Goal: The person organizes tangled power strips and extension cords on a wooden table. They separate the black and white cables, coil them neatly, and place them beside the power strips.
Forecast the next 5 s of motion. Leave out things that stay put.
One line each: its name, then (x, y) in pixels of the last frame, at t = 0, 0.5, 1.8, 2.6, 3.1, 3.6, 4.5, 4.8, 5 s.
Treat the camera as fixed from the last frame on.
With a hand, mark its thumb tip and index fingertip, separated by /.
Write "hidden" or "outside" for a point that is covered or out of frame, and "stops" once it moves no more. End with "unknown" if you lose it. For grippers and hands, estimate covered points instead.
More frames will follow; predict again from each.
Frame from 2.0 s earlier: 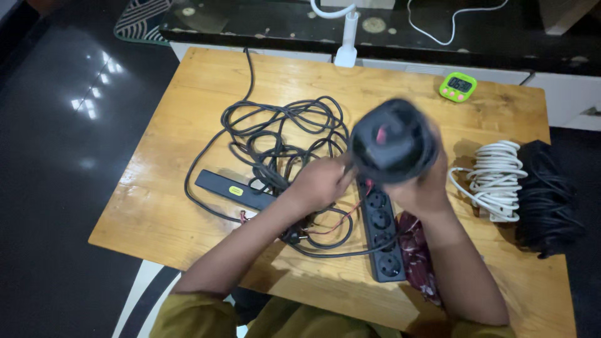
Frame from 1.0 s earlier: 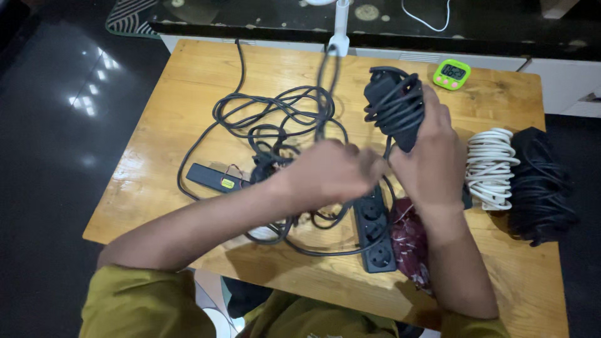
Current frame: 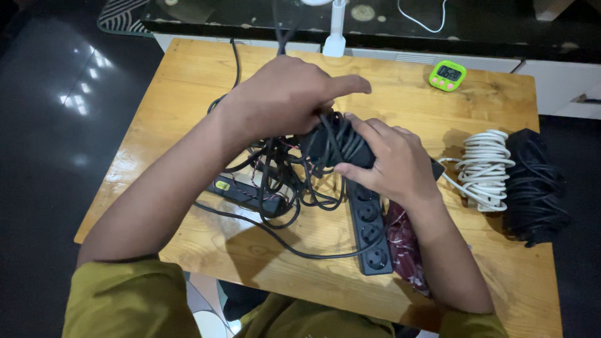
black power strip wrapped in its cord: (371, 152) (364, 155) (426, 116) (457, 102) (499, 88) (438, 55) (502, 80) (511, 91) (471, 79)
tangle of black cords: (286, 169) (287, 163) (281, 164) (285, 161) (278, 155) (272, 163) (291, 153) (287, 137) (286, 139)
left hand: (321, 113)/(368, 87) (330, 111)/(357, 86) (297, 115)/(293, 124) (291, 174)/(293, 154) (264, 136)/(271, 128) (328, 136)/(319, 90) (315, 108)/(267, 60) (389, 145)/(392, 145) (388, 162)/(388, 157)
right hand: (337, 172)/(350, 115) (344, 181)/(346, 132) (390, 145)/(445, 71) (420, 120)/(447, 95) (456, 112)/(527, 73) (390, 76)/(436, 18) (446, 108)/(519, 54) (444, 108)/(495, 67) (427, 113)/(480, 63)

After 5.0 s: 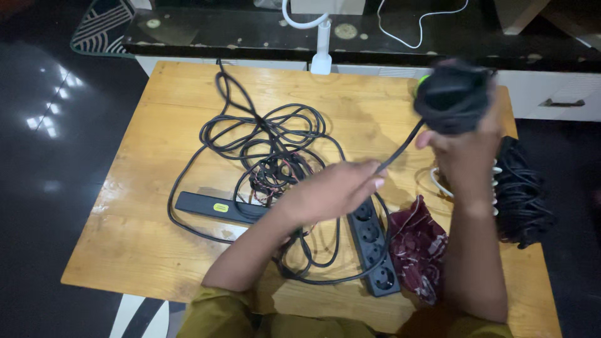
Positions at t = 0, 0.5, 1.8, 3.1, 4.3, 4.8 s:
black power strip wrapped in its cord: (453, 105) (380, 163) (380, 169) (446, 156) (474, 158) (440, 153)
tangle of black cords: (280, 164) (273, 155) (273, 160) (291, 155) (306, 159) (293, 159)
black four-socket power strip with red switch: (370, 239) (370, 239) (370, 239) (370, 239) (357, 253) (356, 255)
left hand: (381, 183)/(380, 177) (358, 180)/(354, 156) (351, 194)/(349, 155) (366, 172)/(370, 149) (318, 152)/(356, 147) (363, 164)/(363, 150)
right hand: (417, 138)/(458, 89) (350, 201)/(368, 126) (360, 193)/(357, 160) (401, 176)/(437, 123) (419, 169)/(467, 128) (392, 176)/(449, 114)

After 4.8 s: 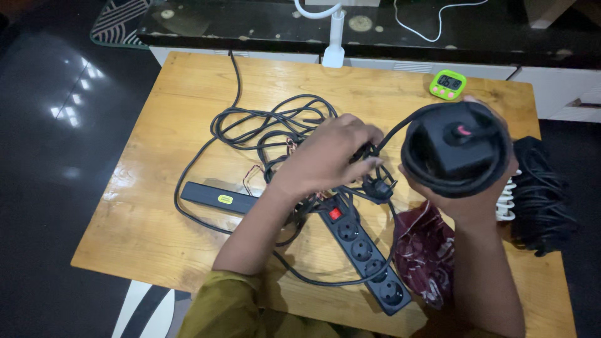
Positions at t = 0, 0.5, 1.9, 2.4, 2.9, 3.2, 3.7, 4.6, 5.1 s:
black power strip wrapped in its cord: (455, 152) (474, 149) (384, 187) (381, 184) (404, 148) (387, 137) (428, 131) (445, 137) (459, 144)
tangle of black cords: (300, 155) (300, 156) (284, 156) (284, 156) (284, 156) (284, 156) (287, 154) (305, 189) (316, 182)
black four-socket power strip with red switch: (362, 253) (362, 253) (362, 253) (362, 253) (362, 253) (362, 253) (362, 253) (352, 268) (356, 266)
left hand: (374, 162)/(374, 147) (374, 140)/(368, 135) (372, 165)/(380, 134) (372, 139)/(375, 141) (410, 188)/(399, 127) (390, 141)/(389, 114) (391, 185)/(385, 153) (352, 117)/(363, 134) (375, 110)/(385, 120)
right hand: (404, 174)/(468, 111) (409, 158)/(462, 111) (374, 210)/(368, 156) (400, 174)/(388, 137) (414, 138)/(411, 123) (380, 181)/(401, 114) (404, 154)/(428, 122) (407, 159)/(419, 138) (409, 175)/(430, 125)

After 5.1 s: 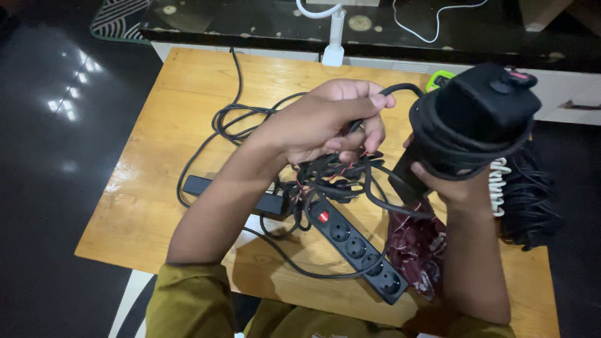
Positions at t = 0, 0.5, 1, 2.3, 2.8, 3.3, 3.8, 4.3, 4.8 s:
black power strip wrapped in its cord: (458, 136) (484, 117) (550, 93) (514, 113) (484, 124) (474, 107) (529, 107) (494, 126) (458, 143)
tangle of black cords: (319, 169) (300, 153) (295, 150) (313, 164) (318, 171) (303, 160) (294, 157) (317, 167) (326, 164)
left hand: (378, 100)/(387, 110) (390, 148)/(392, 152) (354, 152)/(360, 119) (341, 118)/(334, 113) (348, 130)/(353, 120) (390, 153)/(399, 133) (385, 182)/(372, 191) (355, 74)/(350, 99) (392, 54)/(392, 60)
right hand: (409, 166)/(431, 118) (443, 140)/(458, 105) (573, 91)/(582, 59) (515, 115)/(521, 91) (455, 137)/(480, 104) (435, 120)/(473, 89) (514, 110)/(592, 90) (457, 149)/(475, 118) (464, 152)/(431, 107)

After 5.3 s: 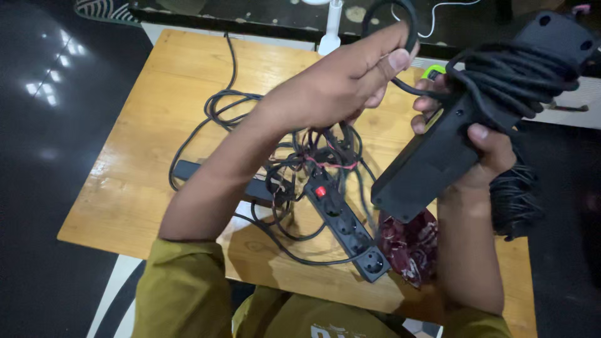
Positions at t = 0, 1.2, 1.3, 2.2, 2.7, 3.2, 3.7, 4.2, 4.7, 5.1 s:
black power strip wrapped in its cord: (474, 117) (442, 117) (432, 122) (472, 102) (555, 116) (552, 130) (536, 130) (512, 124) (506, 114) (577, 125)
tangle of black cords: (315, 150) (321, 156) (317, 156) (313, 142) (298, 141) (284, 138) (292, 139) (288, 130) (298, 132) (289, 132)
black four-socket power strip with red switch: (347, 228) (352, 228) (352, 228) (354, 224) (345, 227) (339, 214) stops
left hand: (398, 60)/(414, 56) (403, 0)/(431, 5) (427, 34)/(438, 23) (358, 146)/(356, 132) (286, 114)/(278, 122) (233, 109)/(235, 130) (297, 76)/(292, 71) (405, 144)/(406, 137) (270, 91)/(284, 116) (267, 104)/(271, 127)
right hand: (474, 130)/(446, 86) (429, 145)/(403, 96) (422, 151)/(391, 103) (512, 91)/(462, 58) outside/(571, 65) (582, 117)/(561, 80) (567, 138)/(542, 89) (509, 140)/(480, 89) (502, 138)/(478, 96) outside/(585, 75)

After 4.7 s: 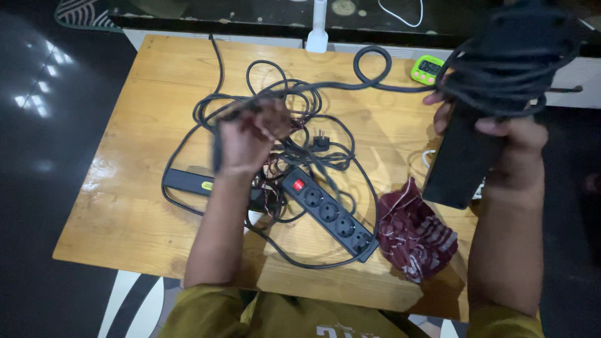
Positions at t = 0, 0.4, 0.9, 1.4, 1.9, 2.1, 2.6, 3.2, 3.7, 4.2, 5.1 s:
black power strip wrapped in its cord: (488, 105) (562, 111) (572, 157) (505, 137) (522, 78) (421, 108) (383, 169) (453, 92) (533, 58) (375, 163) (394, 105)
tangle of black cords: (282, 136) (275, 135) (265, 147) (264, 146) (268, 153) (266, 139) (276, 153) (261, 147) (268, 141) (257, 156) (264, 149)
left hand: (250, 96)/(267, 121) (251, 108)/(257, 131) (218, 128)/(217, 145) (344, 175)/(347, 132) (346, 234)/(335, 224) (338, 180)/(347, 168) (363, 107)/(345, 95) (361, 154)/(353, 154) (332, 188)/(328, 187) (370, 136)/(375, 123) (382, 158)/(379, 150)
right hand: (486, 130)/(460, 88) (598, 100)/(566, 60) (575, 142)/(556, 98) (510, 168)/(490, 108) (476, 103)/(518, 57) (414, 125)/(413, 78) (370, 199)/(369, 141) (425, 108)/(510, 56) (483, 86)/(554, 31) (367, 173)/(347, 147) (379, 131)/(415, 67)

